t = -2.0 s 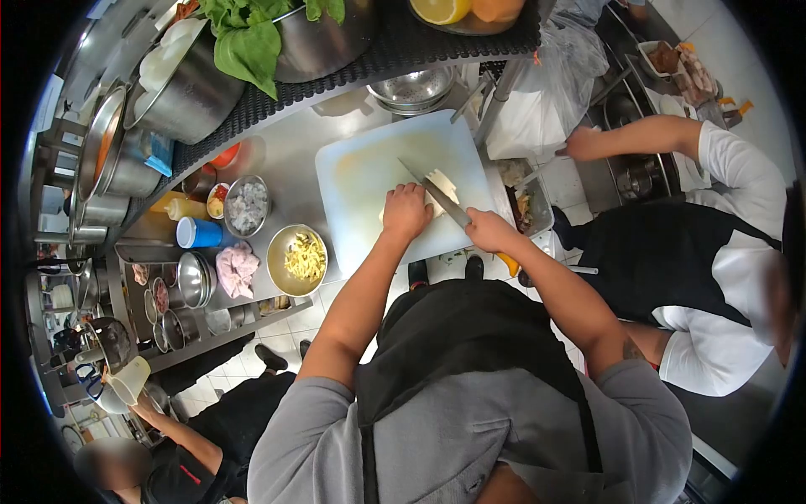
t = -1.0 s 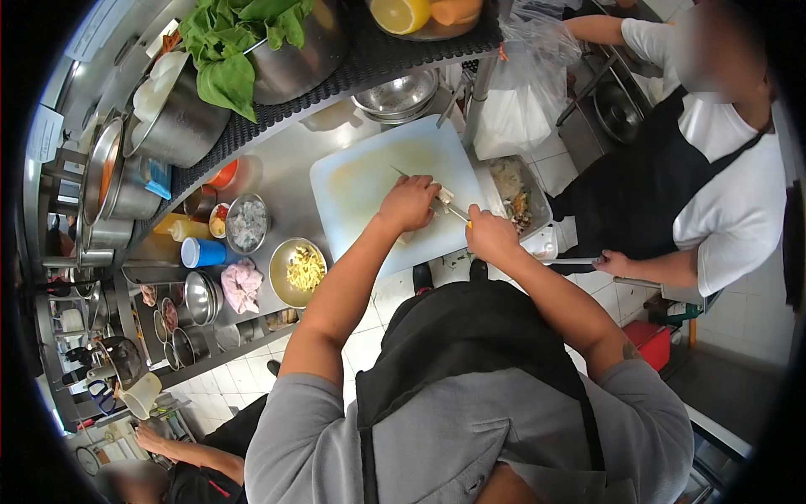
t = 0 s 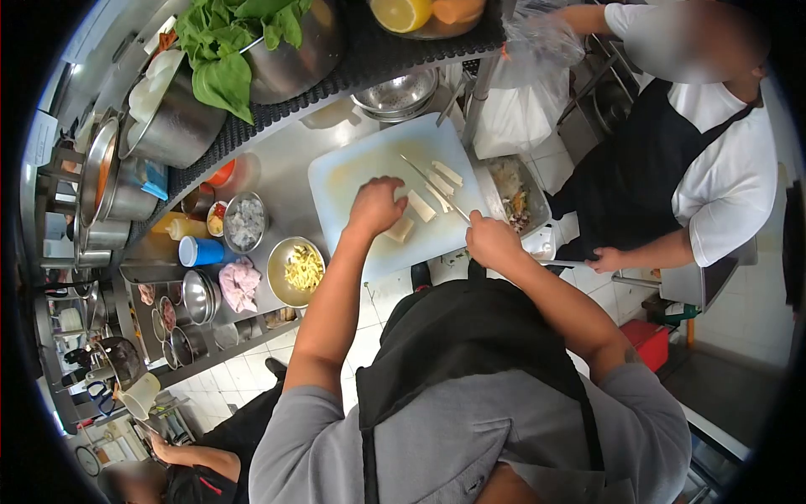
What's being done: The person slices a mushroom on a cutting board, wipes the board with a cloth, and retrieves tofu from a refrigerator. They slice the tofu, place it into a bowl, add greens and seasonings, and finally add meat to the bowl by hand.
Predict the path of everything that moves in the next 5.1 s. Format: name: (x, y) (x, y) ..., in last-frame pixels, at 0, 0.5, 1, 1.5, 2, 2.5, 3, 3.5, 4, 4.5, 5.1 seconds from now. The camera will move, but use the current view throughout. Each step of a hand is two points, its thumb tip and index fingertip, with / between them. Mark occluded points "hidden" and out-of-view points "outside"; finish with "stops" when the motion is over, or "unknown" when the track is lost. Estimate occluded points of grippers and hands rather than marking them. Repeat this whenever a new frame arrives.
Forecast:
chef's knife with orange handle: (452, 204) (447, 225) (446, 229) (449, 217) (444, 228) (446, 224) (446, 230) (445, 229) (461, 213) (495, 188) (485, 208)
tofu block: (399, 229) hidden hidden hidden hidden hidden hidden (376, 224) (383, 223) (390, 222) (390, 222)
left hand: (406, 202)/(401, 184) (422, 229)/(414, 203) (419, 228)/(414, 203) (418, 229)/(414, 203) (416, 232)/(412, 206) (414, 233)/(410, 208) (417, 235)/(413, 209) (418, 237)/(414, 211) (420, 224)/(411, 199) (445, 196)/(420, 197) (439, 186)/(414, 190)
right hand: (475, 234)/(479, 225) (470, 250)/(473, 243) (468, 257)/(472, 249) (468, 243)/(470, 238) (468, 253)/(468, 244) (470, 249)/(471, 241) (471, 252)/(471, 243) (468, 252)/(468, 245) (476, 230)/(482, 224) (504, 200)/(510, 201) (491, 212)/(495, 212)

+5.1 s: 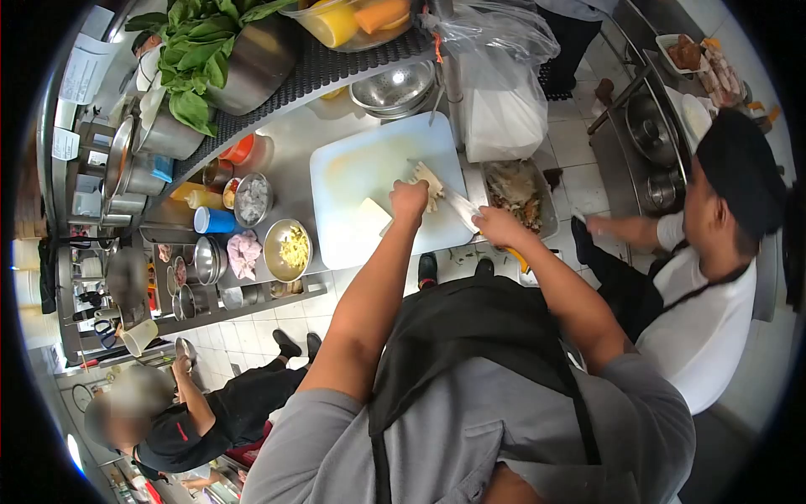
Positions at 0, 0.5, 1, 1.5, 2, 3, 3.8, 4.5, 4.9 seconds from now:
chef's knife with orange handle: (469, 213) (451, 210) (329, 229) (363, 213) (485, 203) (470, 214) (422, 188) (384, 153) (384, 153)
tofu block: (374, 215) (374, 215) (374, 215) (374, 215) (374, 215) (374, 215) (367, 219) (333, 264) (432, 313)
bunch of tofu strips: (427, 184) (406, 180) (293, 233) (292, 253) stops
left hand: (423, 186)/(401, 187) (419, 178)/(409, 176) (275, 237)/(280, 221) (272, 248)/(272, 243) (409, 179)/(403, 174) (271, 235)/(265, 230) (369, 231)/(352, 206) (271, 273)/(253, 245) (252, 267)/(246, 259)
right hand: (473, 218)/(481, 218) (464, 228)/(470, 223) (342, 245)/(341, 234) (358, 229)/(369, 221) (481, 226)/(493, 224) (473, 235)/(483, 233) (431, 209)/(429, 192) (323, 256)/(310, 254) (432, 308)/(417, 299)

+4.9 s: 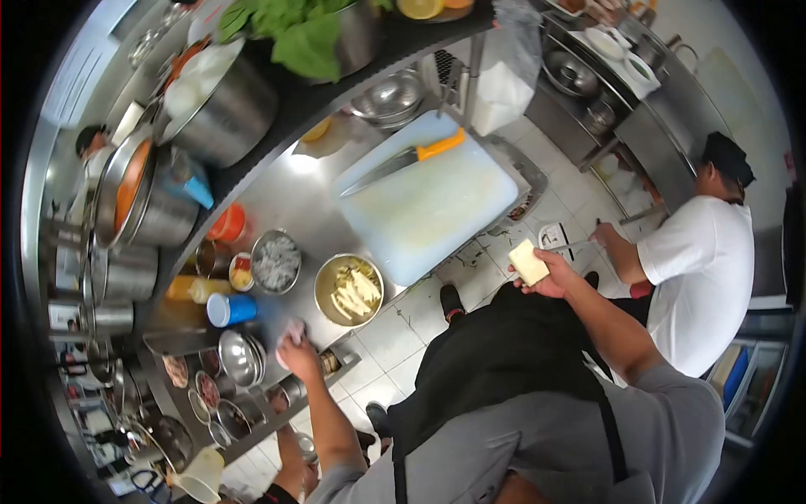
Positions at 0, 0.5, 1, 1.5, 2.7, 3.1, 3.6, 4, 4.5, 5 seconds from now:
tofu block: (529, 262) (588, 299) (623, 358) (638, 400) (628, 468) (613, 461) (651, 429) (699, 403) (728, 385) hidden
pink cloth: (291, 338) (440, 203) (524, 231) (306, 366) hidden hidden hidden hidden hidden hidden
left hand: (301, 340)/(289, 335) (436, 213)/(428, 202) (531, 229)/(534, 224) (318, 359)/(329, 355) (682, 420)/(682, 416) (700, 400)/(698, 399) (727, 383)/(723, 381) (737, 380)/(735, 383) (739, 374)/(738, 376) (734, 374)/(731, 376)
right hand: (536, 247)/(513, 255) (603, 292)/(580, 287) (643, 356)/(625, 337) (655, 397)/(636, 382) (635, 471)/(633, 458) (621, 463)/(618, 453) (658, 431)/(655, 423) (703, 405)/(702, 400) (733, 388)/(731, 389) (711, 390)/(711, 390)

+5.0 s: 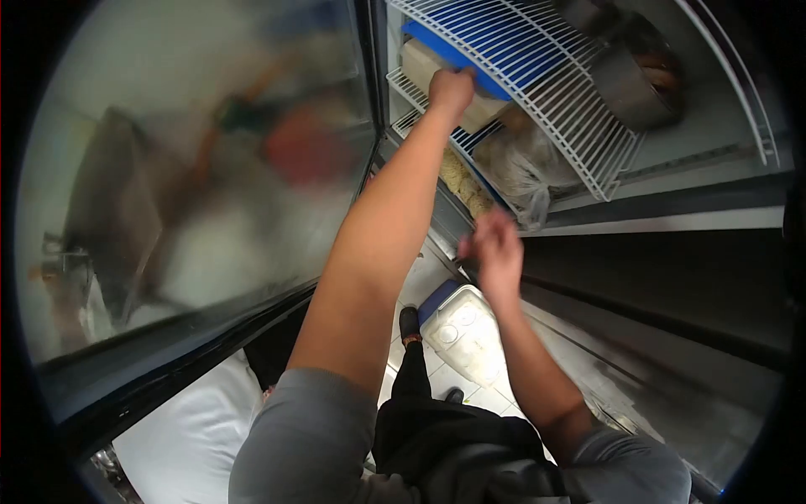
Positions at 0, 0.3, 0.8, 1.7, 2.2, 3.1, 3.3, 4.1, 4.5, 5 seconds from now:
left hand: (469, 67)/(472, 79) (474, 75)/(480, 88) (450, 216)/(457, 227) (431, 471)/(426, 466) outside outside outside unknown
right hand: (482, 231)/(485, 215) (477, 377)/(480, 361) (516, 403)/(516, 401) (442, 430)/(443, 423) (407, 449)/(410, 444) outside outside outside stops

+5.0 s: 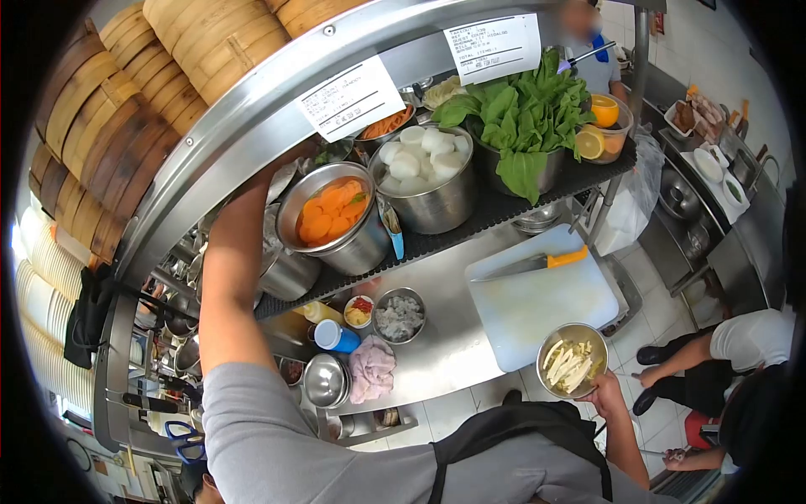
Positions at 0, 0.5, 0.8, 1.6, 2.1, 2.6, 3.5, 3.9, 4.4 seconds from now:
bunch of tofu strips: (569, 365) (554, 364) (535, 347) (523, 322) stops
steel bowl with yellow vegetable strips: (572, 360) (556, 358) (537, 341) (525, 316) stops
pinch of chopped greens: hidden hidden (260, 219) (520, 326) (521, 329) stops
white paper order ticket: (351, 98) (351, 98) (351, 98) (351, 98) (351, 98) (351, 98) (441, 202) (573, 23) hidden
left hand: (315, 145)/(318, 149) (281, 141)/(287, 140) (252, 227)/(253, 214) (514, 315)/(514, 308) (522, 327)/(519, 323) (511, 339)/(508, 338) (514, 337)/(512, 335) (512, 339)/(510, 337) (497, 354)/(495, 353)
right hand: (592, 380)/(587, 363) (578, 376)/(572, 359) (559, 348)/(550, 343) (580, 302)/(578, 297) (467, 193)/(457, 185) (358, 138)/(360, 130) (464, 197)/(468, 180) (572, 23)/(567, 25) outside

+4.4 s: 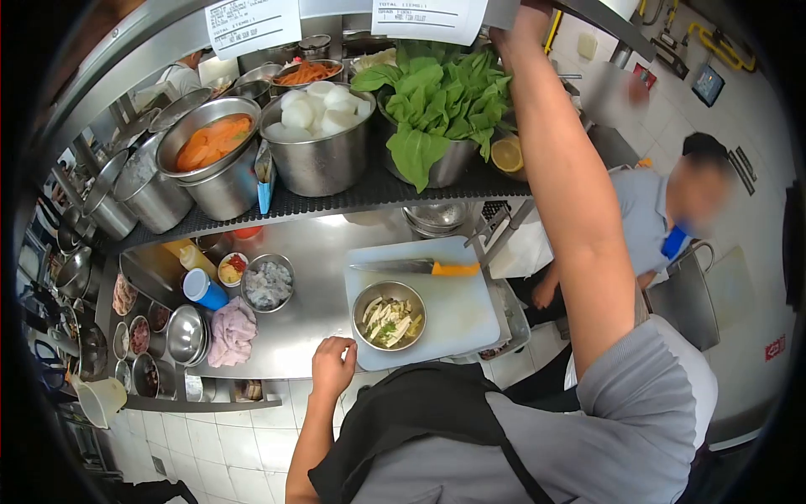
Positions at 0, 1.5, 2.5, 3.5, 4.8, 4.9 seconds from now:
bunch of tofu strips: (388, 320) (388, 320) (323, 386) (169, 488) (98, 449) (82, 432)
steel bowl with yellow vegetable strips: (389, 316) (389, 316) (319, 388) (165, 491) (93, 447) hidden
pinch of chopped greens: (385, 331) (385, 331) (323, 403) (170, 488) (96, 450) (80, 434)
left hand: (353, 347)/(352, 346) (340, 326)/(335, 326) (304, 399)/(304, 406) (189, 499)/(190, 500) (103, 462)/(104, 461) (87, 447)/(88, 446)
right hand: outside outside (561, 23)/(549, 13) (257, 397)/(264, 389) (161, 421)/(166, 418) (155, 423)/(158, 418)

